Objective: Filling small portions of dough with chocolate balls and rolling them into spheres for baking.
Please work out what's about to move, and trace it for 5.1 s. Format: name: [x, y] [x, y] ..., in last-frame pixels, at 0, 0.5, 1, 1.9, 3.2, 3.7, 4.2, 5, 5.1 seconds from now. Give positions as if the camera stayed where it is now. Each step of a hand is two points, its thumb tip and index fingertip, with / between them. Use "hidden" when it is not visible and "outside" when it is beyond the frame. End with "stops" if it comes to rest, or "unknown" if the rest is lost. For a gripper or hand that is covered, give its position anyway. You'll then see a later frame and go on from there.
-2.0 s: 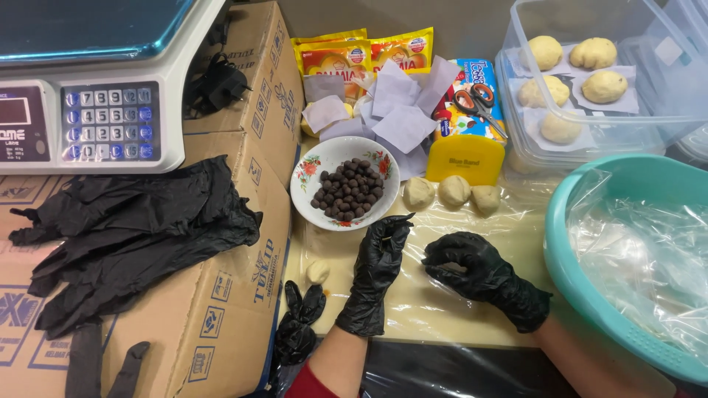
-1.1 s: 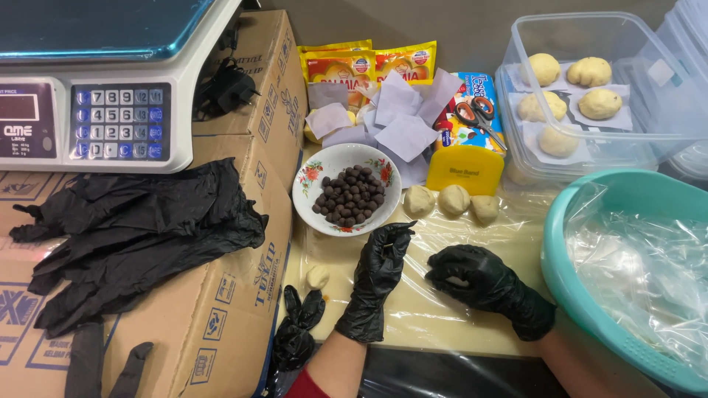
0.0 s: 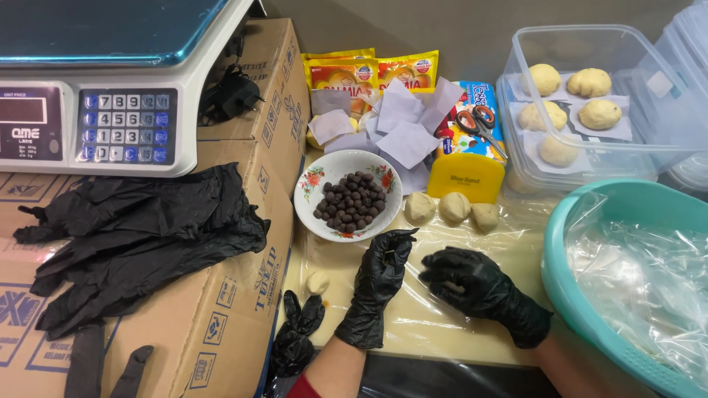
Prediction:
right hand: [426, 286]/[423, 278] [434, 278]/[428, 268] [434, 290]/[433, 285] [437, 282]/[432, 275] [433, 282]/[425, 268] [440, 275]/[437, 265] [428, 289]/[420, 272] [430, 285]/[427, 274] [436, 277]/[429, 265]

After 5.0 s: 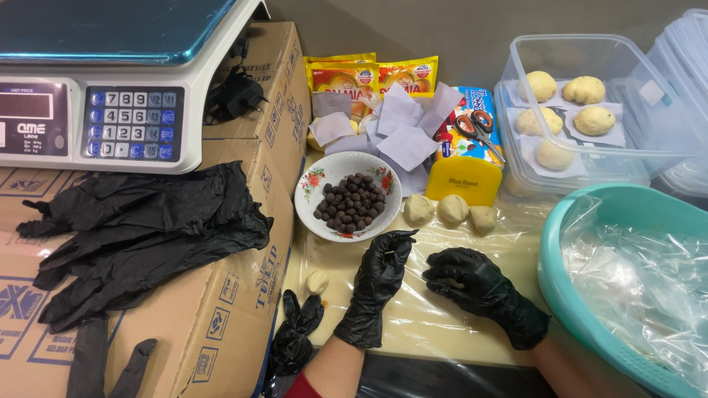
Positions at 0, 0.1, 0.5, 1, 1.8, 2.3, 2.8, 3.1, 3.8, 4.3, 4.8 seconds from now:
round dough ball: [456, 284] [456, 284] [458, 283] [451, 264] [449, 283] [449, 281] [449, 280] [449, 286] [445, 279] [447, 280] [450, 282]
white paper square: [407, 146] [407, 146] [407, 146] [407, 146] [407, 146] [407, 146] [407, 138] [410, 168] [417, 239] [421, 263] [398, 244]
left hand: [414, 239]/[407, 230] [415, 240]/[408, 230] [415, 240]/[408, 231] [416, 240]/[408, 231] [412, 240]/[404, 227] [403, 183]/[406, 166] [399, 173]/[400, 155] [400, 205]/[393, 190] [396, 248]/[382, 229] [407, 258]/[400, 244] [390, 248]/[386, 240]
right hand: [429, 285]/[426, 275] [435, 278]/[428, 265] [434, 282]/[429, 272] [452, 251]/[441, 246] [432, 278]/[427, 270] [430, 276]/[422, 268] [430, 277]/[421, 266] [429, 281]/[428, 273] [433, 280]/[434, 267] [436, 259]/[434, 243] [430, 288]/[427, 271]

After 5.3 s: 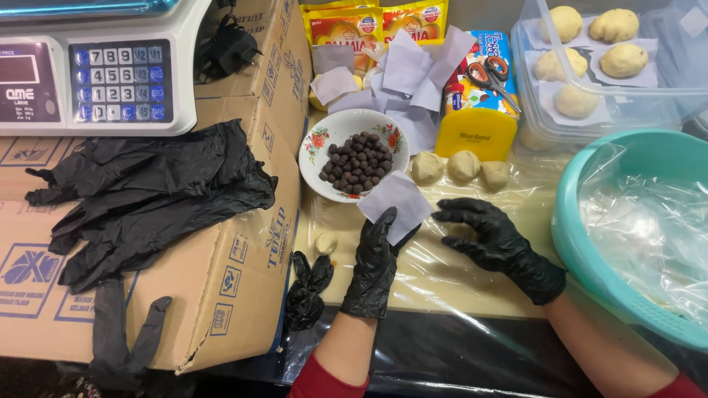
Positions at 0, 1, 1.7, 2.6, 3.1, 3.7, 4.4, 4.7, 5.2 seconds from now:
white paper square: [395, 206] [403, 210] [401, 211] [401, 212] [403, 212] [404, 213] stops
left hand: [398, 207]/[391, 202] [410, 230]/[395, 209] [415, 231]/[393, 209] [409, 230]/[392, 208] [411, 233]/[393, 209] stops
right hand: [443, 231]/[439, 218] [441, 239]/[439, 227] [444, 233]/[441, 221] [444, 239]/[439, 222] [439, 246]/[436, 235] [445, 238]/[444, 230] [443, 243]/[442, 237] stops

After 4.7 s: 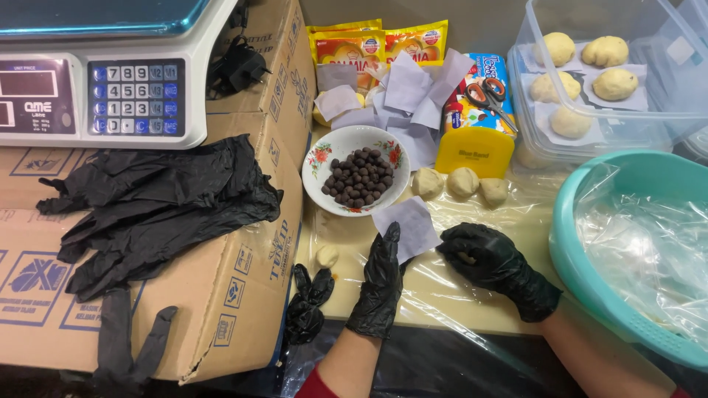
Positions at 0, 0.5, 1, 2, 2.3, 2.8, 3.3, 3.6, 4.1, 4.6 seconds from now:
round dough ball: [465, 258] [464, 257] [463, 256] [465, 254] [465, 255] [465, 257] [464, 257] [462, 255] [453, 253] [485, 232]
white paper square: [406, 229] [410, 231] [411, 231] [404, 227] [402, 227] [401, 225] [402, 226] [401, 226] [407, 228] [421, 231]
left hand: [413, 248]/[397, 227] [414, 252]/[400, 229] [414, 259]/[402, 230] [412, 248]/[391, 224] [411, 244]/[389, 223] [412, 243]/[389, 224] [411, 246]/[389, 225] [409, 244]/[389, 225] [417, 248]/[392, 226] [429, 253]/[407, 228]
right hand: [445, 258]/[443, 252] [440, 255]/[440, 249] [445, 255]/[444, 250] [445, 255]/[445, 249] [446, 255]/[445, 250] [445, 255]/[442, 248] [446, 258]/[442, 246] [445, 259]/[442, 241] [449, 257]/[445, 237] [470, 214]/[468, 211]

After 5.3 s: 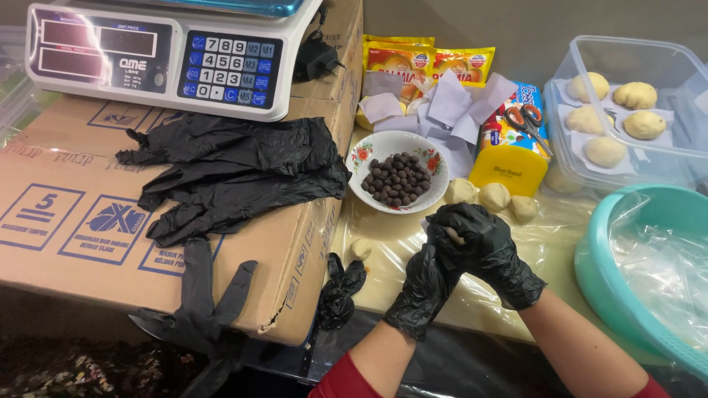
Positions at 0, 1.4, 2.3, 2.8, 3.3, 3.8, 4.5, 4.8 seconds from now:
round dough ball: [454, 234] [462, 248] [489, 267] [664, 155] [679, 126] [654, 140] [651, 158] [650, 152]
white paper square: hidden [461, 251] [491, 270] [662, 158] [683, 119] [663, 130] [648, 166] [644, 165]
left hand: [481, 251]/[447, 230] [465, 274]/[439, 238] [448, 232]/[451, 206] [432, 238]/[452, 223] [436, 240]/[454, 229] stops
right hand: [432, 225]/[436, 228] [506, 246]/[487, 225] [492, 283]/[479, 271] [704, 146]/[677, 140] [686, 107]/[674, 110] [650, 127]/[665, 136] [674, 144]/[684, 146] [652, 157]/[656, 129]

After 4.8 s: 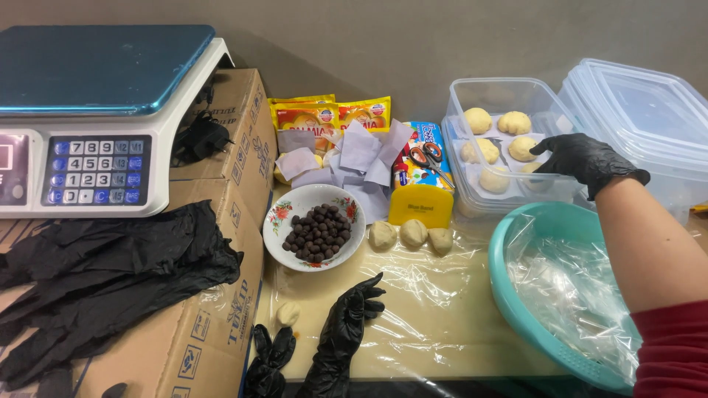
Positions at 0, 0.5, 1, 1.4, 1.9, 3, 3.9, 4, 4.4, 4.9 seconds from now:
white paper square: hidden hidden hidden hidden hidden hidden [377, 156] [389, 165] [364, 310] [313, 290]
left hand: [357, 291]/[380, 275] [357, 292]/[379, 275] [357, 292]/[379, 275] [356, 292]/[377, 274] [360, 294]/[365, 272] [362, 280]/[366, 272] [361, 279]/[363, 271] [352, 278]/[357, 268] [337, 278]/[329, 263] [276, 293]/[270, 279]
right hand: [532, 177]/[533, 151] [531, 194]/[518, 169] [532, 177]/[519, 169] [534, 139]/[528, 134] [583, 242]/[586, 231] [384, 191]/[390, 182] [395, 159]/[405, 160] [405, 175]/[414, 177] [377, 299]/[381, 293] [332, 285]/[339, 271]

